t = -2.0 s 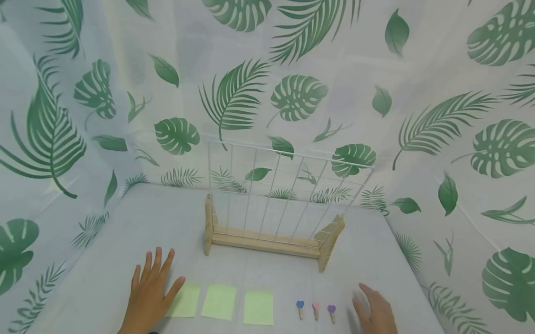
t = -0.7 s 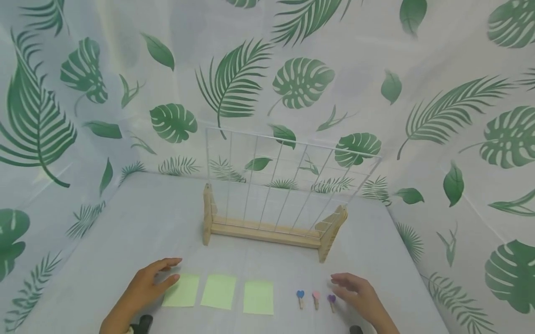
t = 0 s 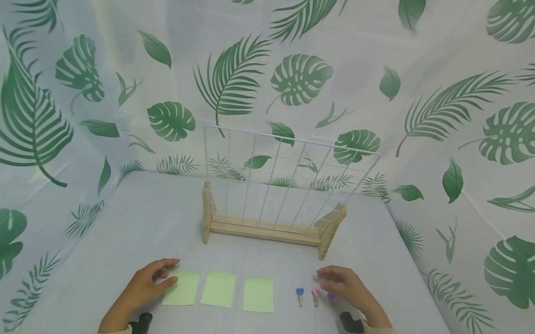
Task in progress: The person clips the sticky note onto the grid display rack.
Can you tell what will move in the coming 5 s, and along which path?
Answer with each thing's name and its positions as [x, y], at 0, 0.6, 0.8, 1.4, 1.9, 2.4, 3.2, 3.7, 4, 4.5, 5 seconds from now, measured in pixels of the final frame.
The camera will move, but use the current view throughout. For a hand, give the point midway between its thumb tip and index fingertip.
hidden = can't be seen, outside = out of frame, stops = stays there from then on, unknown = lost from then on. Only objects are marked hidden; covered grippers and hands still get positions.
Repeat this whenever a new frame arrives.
light green sticky note: [181, 289] [181, 289] [181, 289] [181, 289] [181, 288] [180, 289] [181, 282] [183, 274] [185, 269] [187, 267] [189, 264]
blue heart clothespin: [300, 295] [300, 295] [300, 295] [300, 295] [299, 295] [301, 294] [300, 283] [305, 275] [306, 270] [306, 261] [308, 258]
left hand: [189, 270] [186, 272] [185, 272] [182, 276] [181, 274] [181, 272] [181, 265] [183, 259] [185, 255] [186, 252] [188, 248]
right hand: [327, 278] [316, 280] [314, 282] [309, 288] [310, 291] [311, 291] [311, 279] [314, 272] [314, 267] [315, 258] [316, 253]

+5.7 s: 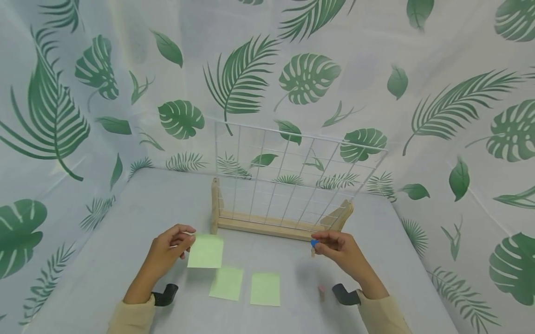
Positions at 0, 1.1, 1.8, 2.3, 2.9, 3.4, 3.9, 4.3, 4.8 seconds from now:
light green sticky note: [206, 251] [213, 242] [229, 236] [232, 231] [236, 226] [239, 219] [238, 214] [239, 207] [240, 201]
blue heart clothespin: [313, 246] [310, 236] [302, 231] [299, 226] [299, 218] [298, 213] [294, 209] [290, 204] [286, 200]
left hand: [205, 235] [210, 226] [226, 221] [229, 215] [233, 208] [235, 202] [236, 196] [236, 191] [236, 184]
right hand: [323, 242] [319, 233] [310, 228] [308, 223] [308, 215] [306, 210] [303, 207] [300, 201] [295, 197]

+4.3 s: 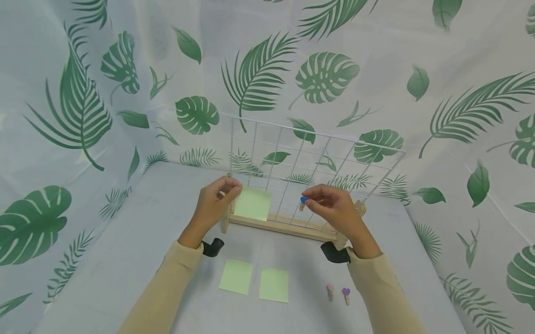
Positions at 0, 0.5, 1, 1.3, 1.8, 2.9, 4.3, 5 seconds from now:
light green sticky note: [252, 203] [254, 197] [254, 192] [256, 188] [257, 183] [261, 170] [264, 160] [262, 158]
blue heart clothespin: [303, 202] [299, 198] [296, 190] [295, 186] [293, 182] [292, 167] [281, 149] [271, 140]
left hand: [250, 187] [250, 181] [251, 176] [253, 172] [254, 167] [257, 155] [261, 144] [260, 142]
right hand: [313, 200] [309, 195] [306, 189] [305, 184] [305, 179] [303, 164] [295, 146] [283, 137]

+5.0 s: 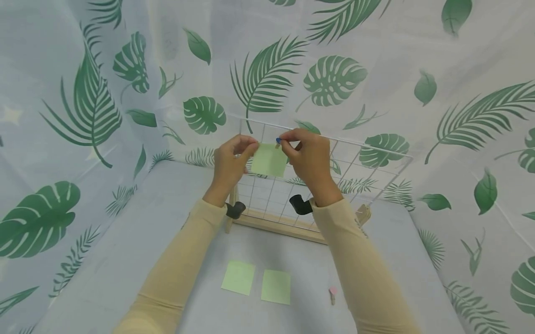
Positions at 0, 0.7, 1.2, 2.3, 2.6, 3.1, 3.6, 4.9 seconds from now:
left hand: [267, 144] [268, 144] [266, 143] [263, 157] [264, 164] [264, 173] [266, 183] [261, 197]
right hand: [290, 139] [285, 138] [292, 140] [300, 161] [305, 166] [312, 176] [319, 186] [331, 204]

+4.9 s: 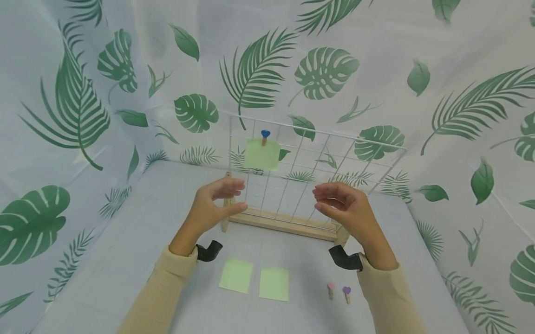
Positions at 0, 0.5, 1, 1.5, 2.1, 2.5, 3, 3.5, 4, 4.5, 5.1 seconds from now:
left hand: [254, 194] [255, 201] [256, 207] [255, 213] [254, 220] [253, 225] [251, 231] [249, 237] [247, 241] [245, 245] [244, 248]
right hand: [324, 199] [328, 204] [333, 211] [335, 217] [337, 224] [339, 229] [339, 233] [342, 239] [342, 244] [343, 250] [342, 256]

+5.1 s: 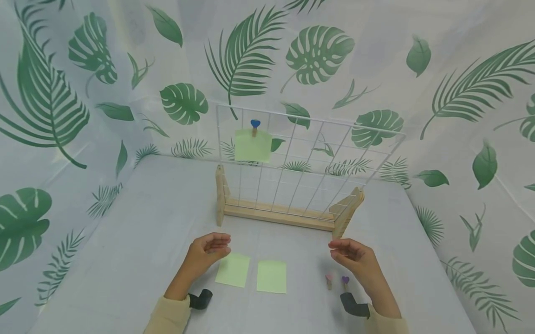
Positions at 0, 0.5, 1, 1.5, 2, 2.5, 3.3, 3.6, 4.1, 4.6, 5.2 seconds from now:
light green sticky note: [232, 270] [232, 270] [232, 270] [232, 270] [232, 270] [232, 270] [232, 269] [232, 268] [233, 262] [237, 258] [243, 257]
pink heart clothespin: [329, 280] [329, 280] [329, 280] [329, 280] [329, 280] [329, 279] [330, 280] [331, 277] [333, 272] [334, 266] [335, 260]
left hand: [240, 243] [238, 245] [237, 247] [236, 248] [234, 250] [231, 251] [232, 254] [232, 252] [233, 247] [235, 242] [243, 239]
right hand: [340, 248] [340, 253] [340, 261] [340, 264] [339, 270] [338, 273] [339, 276] [341, 276] [342, 269] [341, 263] [343, 255]

